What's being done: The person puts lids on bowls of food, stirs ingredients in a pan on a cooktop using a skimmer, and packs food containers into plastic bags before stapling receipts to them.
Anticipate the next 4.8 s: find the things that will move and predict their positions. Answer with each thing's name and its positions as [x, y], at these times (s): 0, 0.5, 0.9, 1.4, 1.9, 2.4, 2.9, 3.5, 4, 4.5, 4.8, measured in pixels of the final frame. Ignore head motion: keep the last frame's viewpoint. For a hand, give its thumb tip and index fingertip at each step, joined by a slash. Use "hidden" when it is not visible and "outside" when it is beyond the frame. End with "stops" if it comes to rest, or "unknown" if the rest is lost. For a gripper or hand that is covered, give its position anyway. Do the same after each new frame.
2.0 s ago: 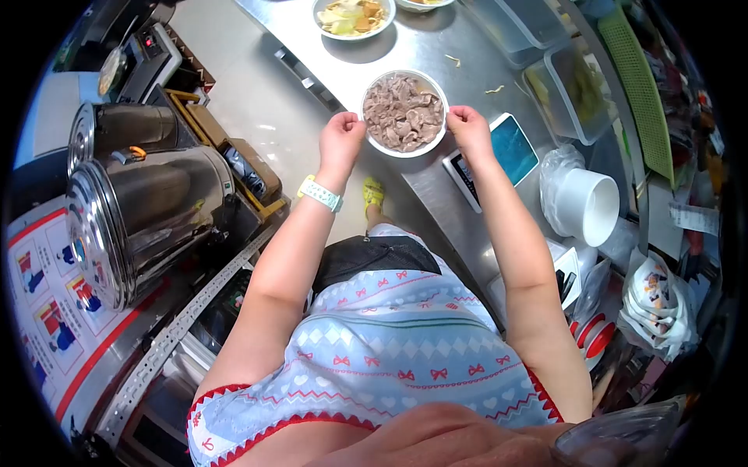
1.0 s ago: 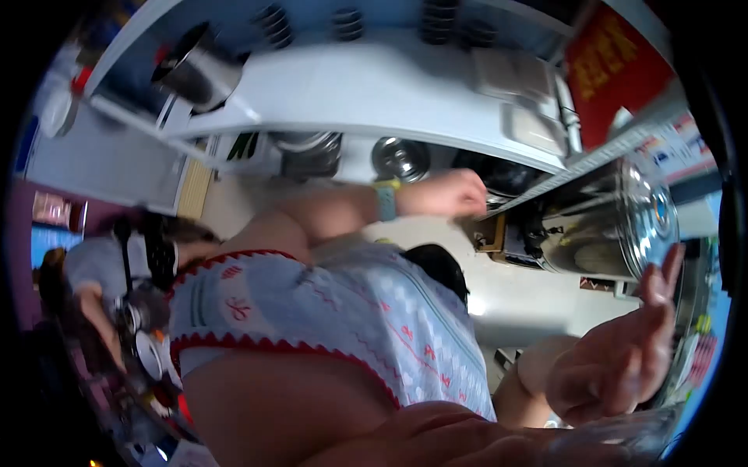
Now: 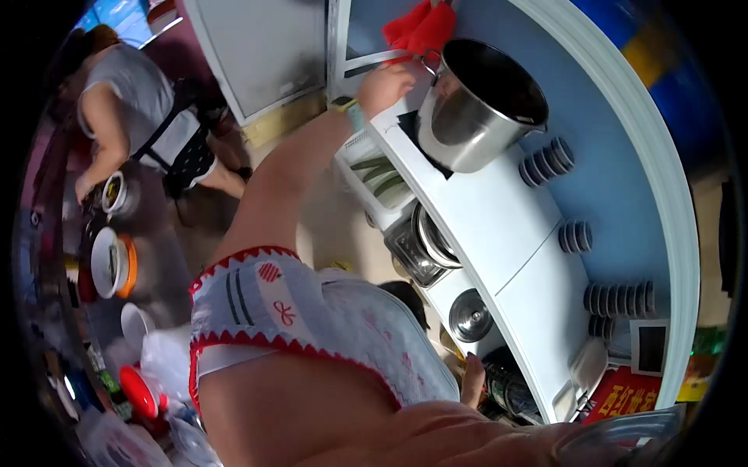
clear round plastic lid: hidden hidden hidden [361, 122] [470, 463] outside outside outside outside outside outside
left hand: [408, 92]/[409, 86] [433, 66]/[432, 65] [430, 67]/[434, 65] [357, 118]/[359, 114] [479, 451]/[482, 449] outside outside outside outside outside outside
right hand: [470, 357]/[468, 352] [433, 362]/[434, 359] [426, 356]/[427, 352] [440, 361]/[440, 357] outside outside outside outside outside outside outside

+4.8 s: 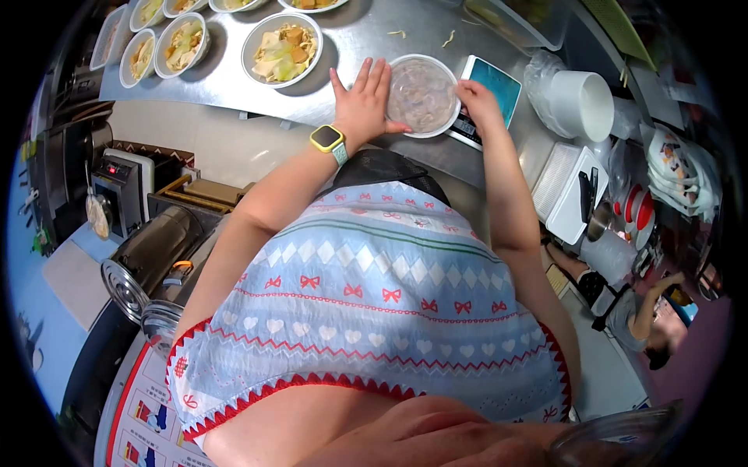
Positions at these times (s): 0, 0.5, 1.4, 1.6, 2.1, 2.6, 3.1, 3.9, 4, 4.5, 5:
white bowl of sliced meat: [421, 96] [420, 95] [415, 95] [414, 96] [412, 80] [417, 81] [409, 82] [330, 121] hidden hidden hidden
clear round plastic lid: [421, 95] [423, 93] [419, 95] [418, 95] [416, 80] [420, 80] [412, 81] [328, 119] hidden hidden hidden
digital scale with blue top: [487, 99] [487, 99] [487, 99] [487, 99] [507, 104] [510, 99] [510, 99] hidden hidden hidden hidden
left hand: [407, 128]/[386, 67] [408, 127]/[386, 68] [374, 120]/[373, 108] [377, 120]/[376, 118] [376, 99]/[368, 86] [377, 87]/[373, 68] [384, 48]/[384, 54] [218, 152]/[231, 157] [141, 175]/[163, 178] [90, 203]/[94, 195] [122, 193]/[121, 186]
right hand: [453, 88]/[452, 85] [437, 128]/[432, 128] [407, 133]/[398, 137] [417, 138]/[409, 133] [467, 106]/[460, 99] [447, 63]/[445, 60] [406, 48]/[402, 46] [284, 36]/[283, 37] [178, 76]/[180, 76] [122, 141]/[123, 142] [109, 168]/[106, 170]

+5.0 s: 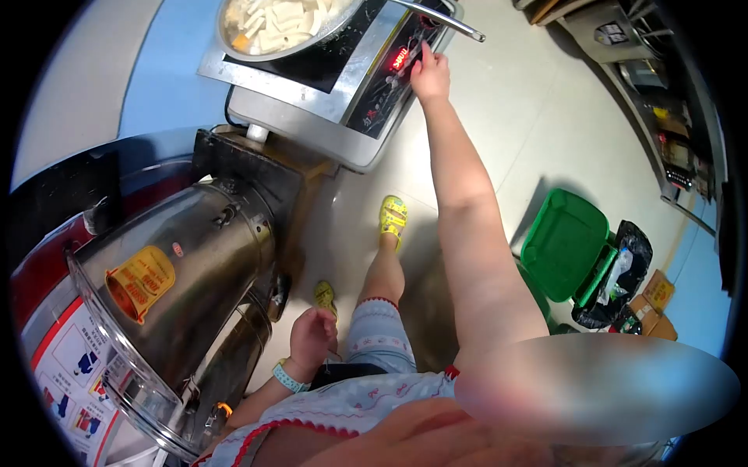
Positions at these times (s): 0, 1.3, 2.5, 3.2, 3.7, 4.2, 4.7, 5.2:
metal wire skimmer: [418, 8] outside [260, 13] [266, 42] [262, 5] [257, 38] outside [249, 3]
left hand: [312, 311]/[329, 321] [280, 351]/[299, 354] [241, 374]/[252, 376] [240, 379]/[251, 381] [230, 388]/[241, 394] [229, 391]/[240, 396] stops
right hand: [417, 67]/[417, 50] [422, 37]/[414, 39] [406, 86]/[377, 107] [335, 79]/[331, 93] [374, 59]/[375, 33] [325, 70]/[329, 45] [296, 1]/outside [297, 35]/[305, 18]

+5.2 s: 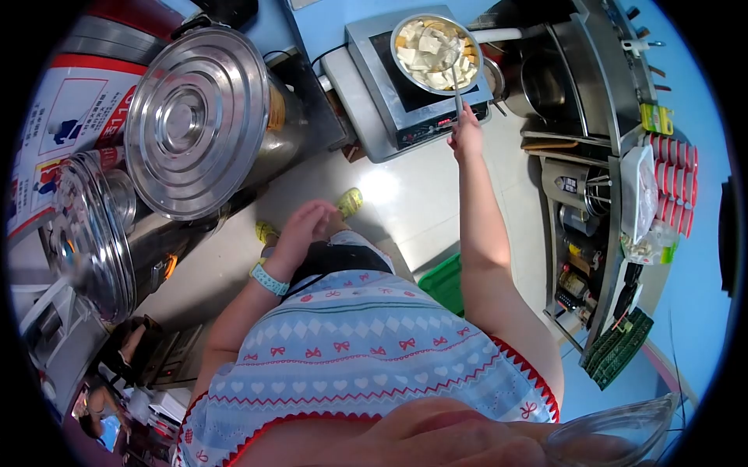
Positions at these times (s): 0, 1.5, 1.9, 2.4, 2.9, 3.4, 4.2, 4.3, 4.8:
metal wire skimmer: [455, 76] hidden hidden hidden [393, 225] [393, 225] [390, 225] [385, 226] [409, 216]
left hand: [322, 210]/[332, 212] outside [139, 418]/[129, 414] [136, 388]/[135, 379] [116, 354]/[108, 348] [208, 344]/[217, 343] [410, 221]/[414, 222] [410, 215]/[414, 216] [416, 218]/[416, 213]
right hand: [461, 112]/[462, 103] [342, 179]/[348, 175] [118, 384]/[116, 378] [124, 394]/[124, 393] [196, 348]/[193, 343] [354, 298]/[359, 286] [395, 319]/[402, 311] [395, 318]/[401, 310] [395, 332]/[400, 324]

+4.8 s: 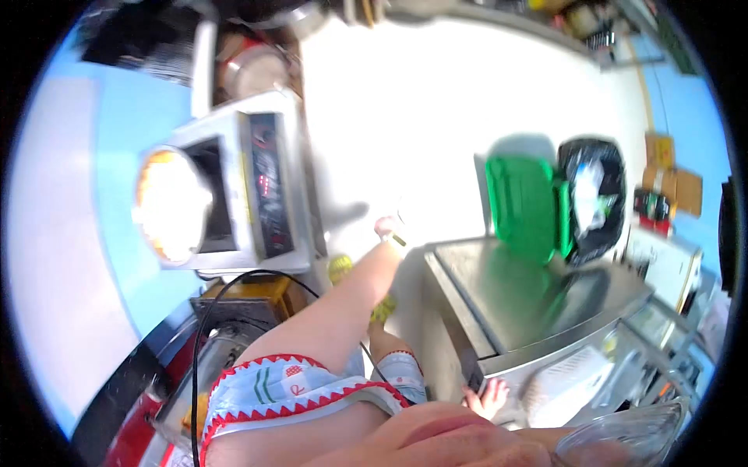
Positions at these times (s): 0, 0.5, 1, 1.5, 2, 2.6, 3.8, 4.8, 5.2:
metal wire skimmer: [401, 219] outside hidden hidden hidden hidden hidden hidden hidden
left hand: [393, 232]/[389, 225] outside outside [669, 316]/[659, 316] outside outside outside outside outside
right hand: [469, 394]/[462, 387] [489, 377]/[494, 368] [495, 386]/[503, 374] unknown

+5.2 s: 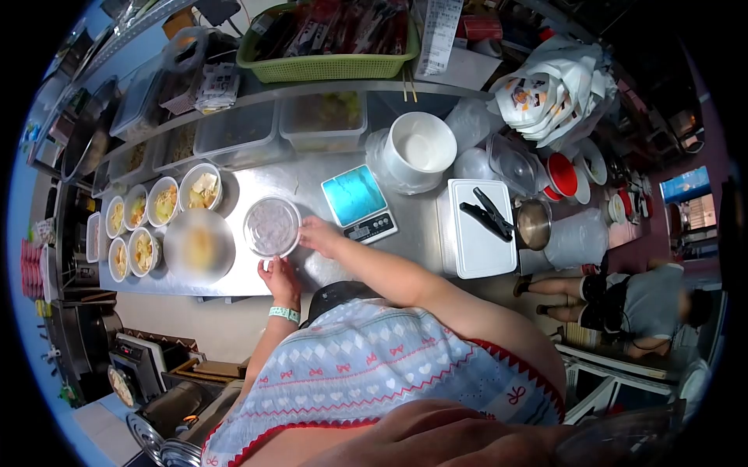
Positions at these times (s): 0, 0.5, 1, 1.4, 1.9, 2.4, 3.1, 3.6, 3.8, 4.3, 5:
white plastic bag: hidden hidden hidden hidden hidden hidden hidden [594, 122] [595, 120] [592, 102] [601, 124]
left hand: [277, 257]/[263, 257] [277, 256]/[246, 248] [280, 256]/[244, 233] [280, 255]/[245, 235] [284, 251]/[241, 237] [258, 259]/[254, 258] [271, 251]/[278, 251] [331, 276]/[344, 274] [339, 284]/[350, 276] [347, 291]/[357, 284] [355, 284]/[366, 280]
right hand: [298, 227]/[298, 220] [288, 210]/[282, 203] [265, 212]/[257, 200] [276, 204]/[270, 197] [291, 238]/[292, 236] [290, 248]/[292, 250] [440, 193]/[432, 188] [572, 131]/[576, 124] [585, 132]/[587, 128] [583, 134]/[581, 130] [597, 172]/[594, 174]

